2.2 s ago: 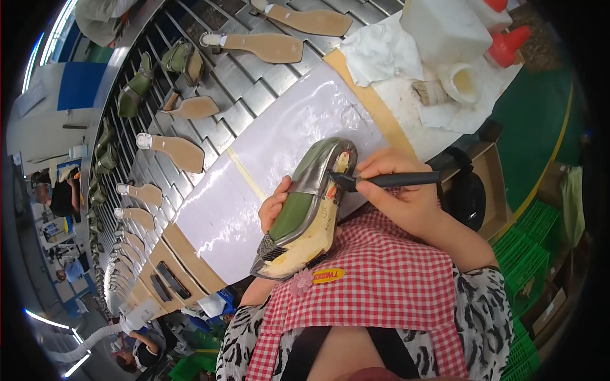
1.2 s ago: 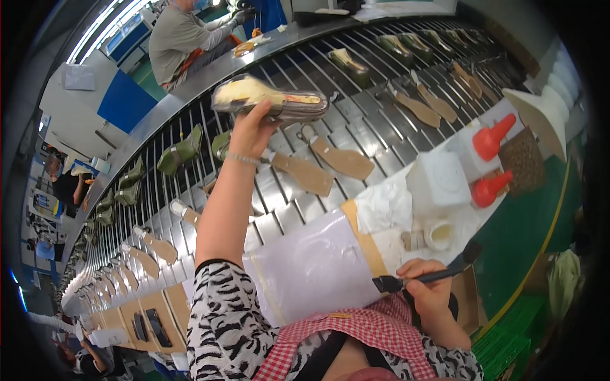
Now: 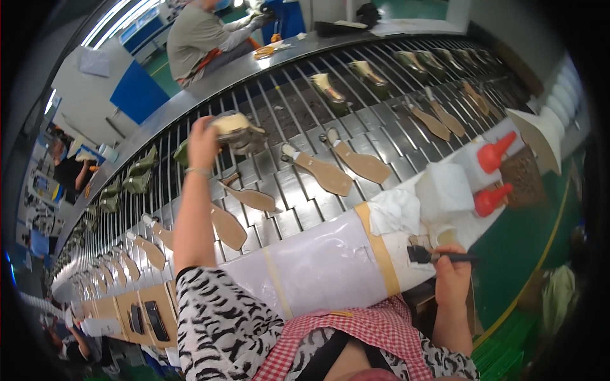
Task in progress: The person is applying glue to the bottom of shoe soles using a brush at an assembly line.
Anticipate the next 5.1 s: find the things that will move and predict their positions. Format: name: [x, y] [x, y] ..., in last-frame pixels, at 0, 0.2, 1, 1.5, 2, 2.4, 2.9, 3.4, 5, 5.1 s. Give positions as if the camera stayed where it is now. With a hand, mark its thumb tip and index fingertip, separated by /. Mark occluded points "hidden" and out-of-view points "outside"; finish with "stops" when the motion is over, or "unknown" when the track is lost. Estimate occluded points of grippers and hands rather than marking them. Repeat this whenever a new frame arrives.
black glue brush: [442, 256] [470, 253] [456, 230] [466, 235] [456, 234] [403, 306] [367, 332] [373, 327] [412, 311] [457, 264]
green and silver shoe: [234, 132] [233, 177] [264, 274] [277, 240] [282, 285] [322, 298] [324, 301] [311, 295] [328, 301] [321, 297]
left hand: [213, 127]/[214, 118] [185, 158]/[200, 145] [271, 272]/[278, 261] [295, 254]/[283, 237] [323, 306]/[300, 263] [339, 304]/[312, 273] [342, 308]/[320, 283] [332, 297]/[315, 268] [322, 333]/[338, 303] [317, 322]/[327, 297]
right hand: [441, 257]/[441, 248] [463, 253]/[469, 246] [451, 237]/[455, 231] [460, 239]/[462, 232] [468, 233]/[461, 239] [393, 313]/[396, 301] [350, 335]/[353, 327] [360, 336]/[364, 322] [394, 319]/[399, 307] [444, 267]/[450, 259]

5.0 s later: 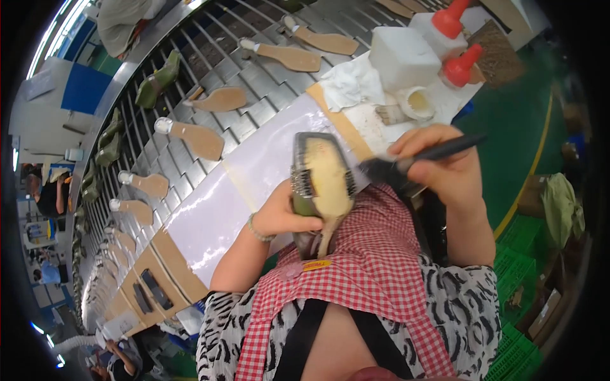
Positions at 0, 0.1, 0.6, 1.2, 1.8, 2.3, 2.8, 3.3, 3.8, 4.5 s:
black glue brush: [421, 157] [455, 110] [433, 100] [435, 102] [382, 192] [373, 217] [389, 192] [368, 169] [357, 182] [388, 162]
green and silver shoe: [321, 193] [313, 193] [274, 186] [271, 185] [312, 181] [314, 186] [290, 174] [288, 216] [292, 220] [256, 192]
left hand: [322, 227]/[331, 187] [312, 216]/[318, 185] [261, 192]/[273, 164] [241, 174]/[275, 163] [293, 158]/[312, 150] [300, 167]/[315, 157] [270, 167]/[282, 148] [311, 223]/[276, 195] [321, 228]/[277, 199] [268, 205]/[259, 176]
right hand: [403, 173]/[403, 156] [442, 114]/[445, 107] [429, 108]/[435, 100] [448, 100]/[444, 107] [371, 205]/[372, 188] [356, 224]/[360, 210] [381, 206]/[381, 188] [353, 174]/[352, 162] [340, 185]/[343, 175] [369, 172]/[368, 158]

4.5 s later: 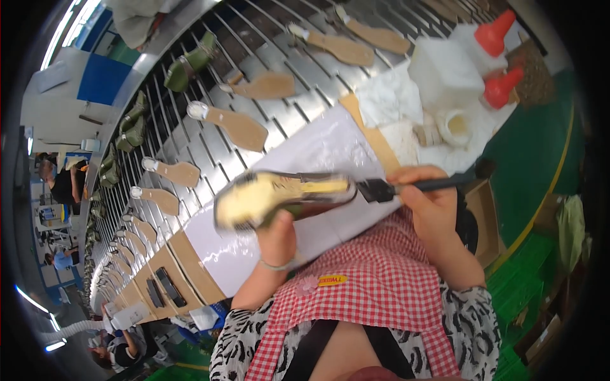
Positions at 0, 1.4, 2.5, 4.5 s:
black glue brush: [419, 186] [442, 134] [490, 142] [424, 243]
green and silver shoe: [284, 196] outside stops
green and silver shoe: [190, 63] [201, 63] [241, 172] [291, 198]
left hand: [296, 212]/[289, 183] [196, 81]/[183, 67] [251, 198]/[233, 162] [299, 251]/[309, 179]
right hand: [400, 193]/[401, 180] [438, 140]/[443, 123] [482, 146]/[485, 139] [426, 253]/[423, 227]

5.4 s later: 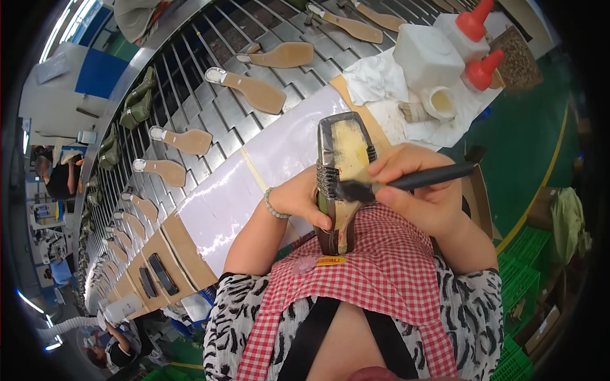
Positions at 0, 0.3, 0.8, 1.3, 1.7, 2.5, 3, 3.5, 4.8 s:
black glue brush: [405, 183] [406, 198] [468, 101] [474, 107] [462, 107] [388, 195] [384, 223] [423, 162] [370, 184]
green and silver shoe: [343, 181] [346, 182] [296, 173] [288, 175] [290, 176] [341, 181] [342, 183] [276, 169] [300, 210]
left hand: [326, 229]/[357, 182] [330, 229]/[361, 183] [260, 171]/[315, 144] [250, 171]/[310, 144] [249, 163]/[319, 150] [319, 164]/[351, 156] [323, 165]/[352, 160] [309, 185]/[281, 141] [335, 228]/[281, 185]
right hand: [382, 197]/[384, 182] [383, 211]/[388, 198] [461, 103]/[467, 98] [471, 105]/[470, 103] [475, 110]/[468, 112] [370, 208]/[373, 194] [368, 235]/[372, 220] [413, 169]/[417, 148] [354, 198]/[354, 187]

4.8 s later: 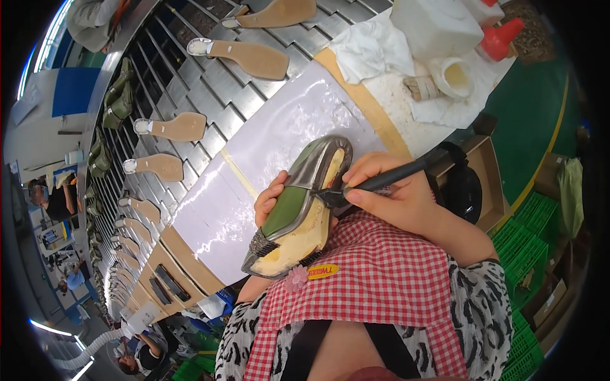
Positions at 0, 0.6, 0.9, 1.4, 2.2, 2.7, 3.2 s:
black glue brush: [374, 182] [436, 187] [432, 124] [422, 134] [470, 155] [491, 98] [489, 106]
green and silver shoe: [298, 207] [159, 10] outside outside stops
green and silver shoe: hidden hidden hidden [135, 70] [138, 76] [204, 214] [232, 211]
left hand: [338, 225]/[273, 190] [139, 13]/[146, 1] outside [111, 59]/[103, 52] [132, 75]/[139, 81] [157, 164]/[168, 164] [242, 217]/[240, 189]
right hand: [356, 198]/[356, 186] [414, 201]/[417, 182] [420, 136]/[422, 122] [407, 145]/[412, 125] [449, 162]/[460, 141] [486, 106]/[495, 97] [481, 116]/[486, 106]

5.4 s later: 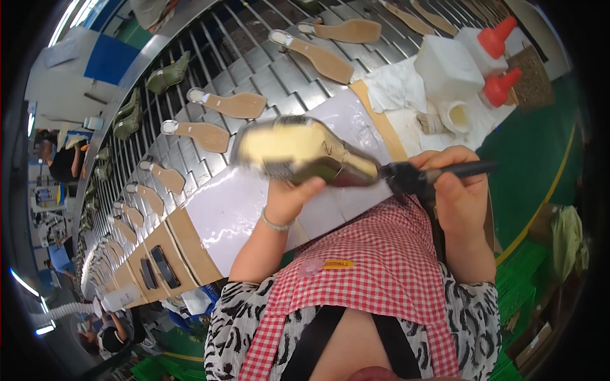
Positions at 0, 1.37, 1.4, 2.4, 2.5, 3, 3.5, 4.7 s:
black glue brush: [438, 173] [470, 166] [481, 156] [470, 126] [467, 124] [437, 191] [402, 217] [424, 190]
green and silver shoe: [307, 152] [346, 191] [343, 190] [300, 182] [298, 183] [340, 182] [341, 187] [290, 161]
left hand: [325, 183]/[313, 141] [346, 225]/[359, 189] [340, 218]/[352, 184] [272, 172]/[302, 160] [269, 169]/[302, 160] [325, 156]/[347, 157] [335, 168]/[348, 159] [288, 169]/[290, 139]
right hand: [436, 181]/[434, 159] [457, 175]/[461, 157] [466, 161]/[470, 146] [482, 124]/[475, 127] [478, 124]/[473, 129] [438, 194]/[435, 182] [382, 225]/[386, 210] [418, 197]/[418, 179]

